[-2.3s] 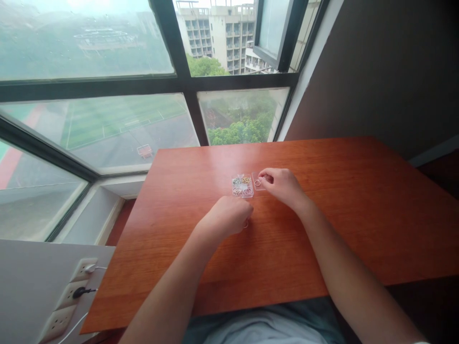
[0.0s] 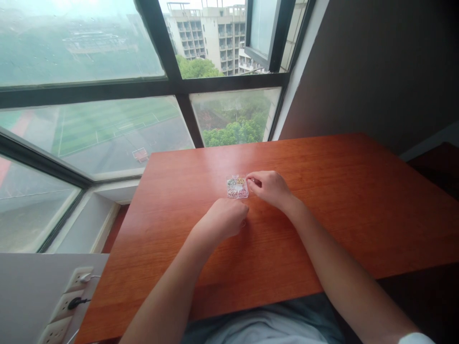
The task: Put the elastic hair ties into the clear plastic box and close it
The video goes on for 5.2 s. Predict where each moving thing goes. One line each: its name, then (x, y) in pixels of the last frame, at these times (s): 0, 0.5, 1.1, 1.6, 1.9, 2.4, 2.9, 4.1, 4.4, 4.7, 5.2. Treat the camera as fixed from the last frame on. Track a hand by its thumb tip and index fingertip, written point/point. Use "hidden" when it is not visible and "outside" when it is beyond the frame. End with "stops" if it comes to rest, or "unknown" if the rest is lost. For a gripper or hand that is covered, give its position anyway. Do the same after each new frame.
left hand: (239, 220)/(238, 224) (237, 185)/(239, 186) (233, 189)/(224, 173) (237, 202)/(231, 182) (237, 201)/(230, 185) (236, 198)/(233, 183) (240, 202)/(235, 184) (241, 204)/(237, 180) (241, 201)/(237, 179) (241, 203)/(236, 182) (239, 204)/(235, 183)
right hand: (251, 182)/(246, 181) (255, 178)/(251, 179) (268, 174)/(272, 178) (267, 180)/(268, 182) (264, 178)/(259, 167) (237, 195)/(228, 184) (244, 186)/(243, 176) (246, 179)/(245, 177) (247, 179)/(245, 177) (240, 194)/(243, 175) (243, 204)/(242, 183)

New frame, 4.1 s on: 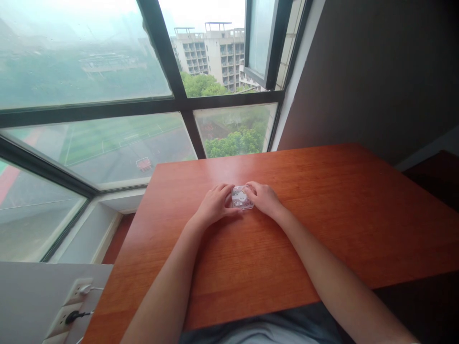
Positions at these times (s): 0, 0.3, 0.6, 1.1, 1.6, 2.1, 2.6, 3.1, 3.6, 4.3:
left hand: (241, 213)/(237, 190) (241, 210)/(238, 189) (241, 212)/(236, 192) (239, 213)/(236, 192) (240, 212)/(236, 190) (240, 212)/(236, 189) (240, 211)/(238, 190) (240, 211)/(237, 191) (239, 211)/(237, 191) (234, 200)/(235, 197)
right hand: (246, 189)/(245, 186) (247, 189)/(245, 186) (240, 203)/(243, 185) (243, 213)/(242, 192) (243, 211)/(242, 190) (243, 212)/(241, 192) (242, 212)/(241, 190) (242, 212)/(240, 191) (243, 211)/(241, 192) (241, 203)/(240, 185)

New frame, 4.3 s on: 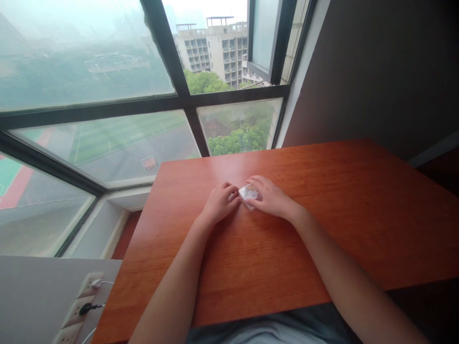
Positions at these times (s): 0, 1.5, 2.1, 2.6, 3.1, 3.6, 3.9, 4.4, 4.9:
clear plastic box with hinged lid: (250, 195) (298, 186) stops
left hand: (240, 198)/(240, 195) (240, 202)/(244, 189) (242, 204)/(249, 198) stops
right hand: (247, 201)/(246, 183) (239, 198)/(238, 200) (239, 203)/(242, 209) stops

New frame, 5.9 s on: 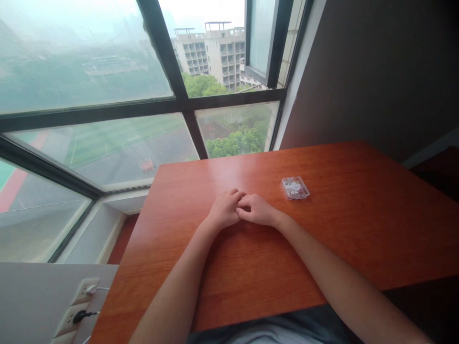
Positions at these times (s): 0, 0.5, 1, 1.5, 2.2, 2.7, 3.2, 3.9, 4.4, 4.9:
left hand: (240, 210)/(248, 201) (239, 210)/(248, 201) (245, 206)/(246, 203) (247, 210)/(249, 202) (245, 212)/(249, 197) (247, 208)/(251, 197) (247, 209)/(248, 191) (247, 210)/(248, 194) (241, 210)/(250, 196) (240, 212)/(251, 202)
right hand: (238, 212)/(243, 217) (240, 212)/(242, 217) (234, 220)/(232, 209) (233, 223)/(238, 214) (235, 218)/(231, 211) (234, 219)/(235, 211) (234, 221)/(237, 212) (233, 215)/(234, 213) (231, 210)/(239, 215) (233, 215)/(243, 221)

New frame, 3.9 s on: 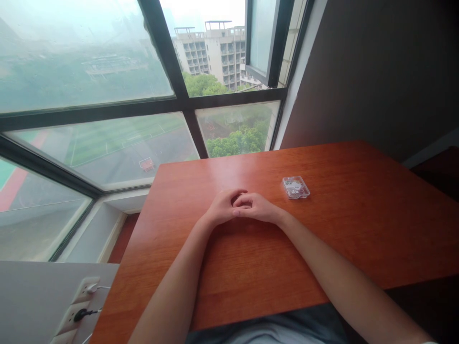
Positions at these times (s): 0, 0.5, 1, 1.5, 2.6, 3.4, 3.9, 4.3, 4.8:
left hand: (247, 209)/(248, 194) (242, 210)/(251, 196) (241, 212)/(252, 202) (242, 212)/(253, 201) (241, 212)/(252, 203) (242, 209)/(250, 204) (240, 211)/(250, 203) (240, 211)/(250, 203) (246, 209)/(261, 197)
right hand: (233, 214)/(235, 213) (232, 209)/(239, 214) (234, 214)/(243, 220) (237, 212)/(244, 218) (241, 213)/(247, 218) (241, 209)/(245, 215) (238, 210)/(243, 215) (237, 209)/(241, 216) (240, 204)/(238, 206)

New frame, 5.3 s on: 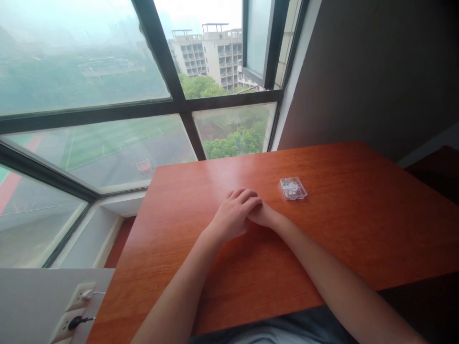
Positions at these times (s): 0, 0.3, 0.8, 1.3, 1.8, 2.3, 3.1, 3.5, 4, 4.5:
left hand: (246, 216)/(263, 203) (248, 216)/(264, 202) (245, 214)/(259, 205) (246, 214)/(260, 204) (245, 213)/(261, 204) (244, 213)/(261, 207) (245, 213)/(258, 206) (244, 213)/(257, 208) (244, 213)/(254, 209) (242, 214)/(253, 210)

